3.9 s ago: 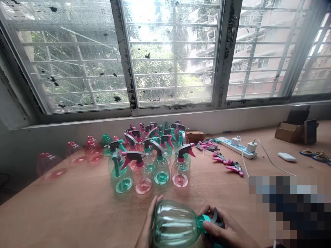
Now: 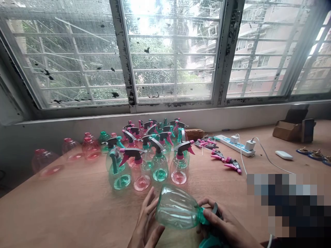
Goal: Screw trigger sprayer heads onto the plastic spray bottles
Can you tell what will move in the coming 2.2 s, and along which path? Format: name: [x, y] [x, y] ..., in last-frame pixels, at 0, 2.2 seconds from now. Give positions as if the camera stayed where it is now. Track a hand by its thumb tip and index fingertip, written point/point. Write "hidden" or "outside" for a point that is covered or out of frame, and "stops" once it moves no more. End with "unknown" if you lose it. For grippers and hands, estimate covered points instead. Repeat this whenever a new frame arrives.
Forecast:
green transparent plastic bottle: [177, 209] [176, 224]
green and gray trigger sprayer head: [211, 219] [212, 211]

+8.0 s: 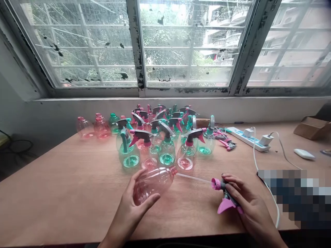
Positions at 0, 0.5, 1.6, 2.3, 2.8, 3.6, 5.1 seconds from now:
pink transparent plastic bottle: [153, 185] [157, 188] [160, 187] [177, 202] [178, 204] [184, 214] [185, 211]
pink and gray trigger sprayer head: [226, 194] [232, 194] [235, 195] [223, 204] [218, 204] [223, 209] [224, 207]
left hand: [156, 188]/[147, 170] [160, 194]/[151, 172] [156, 189]/[154, 172] [176, 214]/[168, 182] [178, 234]/[162, 177] [178, 243]/[175, 193] [170, 231]/[164, 178]
right hand: [228, 185]/[224, 180] [237, 184]/[234, 179] [240, 184]/[236, 180] [218, 197]/[213, 189] [212, 210]/[205, 198] [212, 215]/[210, 209] [212, 211]/[210, 208]

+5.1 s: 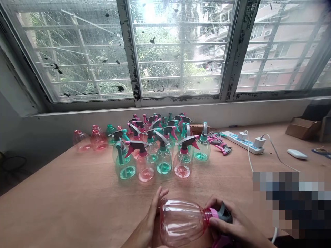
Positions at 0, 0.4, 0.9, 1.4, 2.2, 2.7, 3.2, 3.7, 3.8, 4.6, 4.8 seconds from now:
left hand: [166, 245]/[161, 189] outside/[158, 187] [168, 232]/[158, 186] outside/[160, 187] [167, 237]/[160, 187] [164, 240]/[160, 188] outside/[161, 189] outside/[162, 190] [161, 240]/[162, 190] outside/[162, 189] outside/[164, 192]
right hand: [209, 220]/[209, 218] [209, 221]/[209, 219] [208, 218]/[209, 218] [208, 219]/[209, 219] [208, 227]/[208, 224] [208, 226]/[209, 223] [210, 229]/[208, 224] [208, 226]/[209, 224] [208, 227]/[209, 224] [208, 221]/[209, 219] [208, 224]/[209, 222]

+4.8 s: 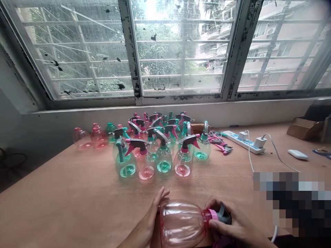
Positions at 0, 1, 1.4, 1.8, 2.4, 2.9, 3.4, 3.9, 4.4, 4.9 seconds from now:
left hand: outside/[164, 190] outside/[163, 188] [171, 247]/[162, 189] [167, 246]/[163, 188] [163, 237]/[161, 187] [165, 243]/[163, 188] outside/[165, 191] outside/[164, 190] outside/[164, 190] outside/[164, 190]
right hand: [208, 223]/[208, 220] [208, 223]/[208, 220] [209, 226]/[208, 221] [209, 229]/[208, 224] [210, 229]/[208, 223] [210, 234]/[207, 223] [209, 228]/[209, 222] stops

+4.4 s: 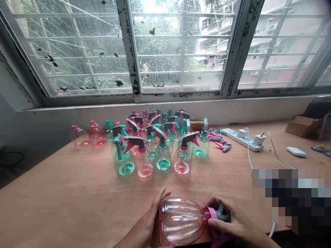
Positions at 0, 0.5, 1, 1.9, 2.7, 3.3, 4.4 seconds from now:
left hand: outside/[163, 188] outside/[163, 188] [171, 247]/[164, 188] outside/[163, 188] outside/[164, 189] [165, 232]/[164, 189] outside/[162, 188]

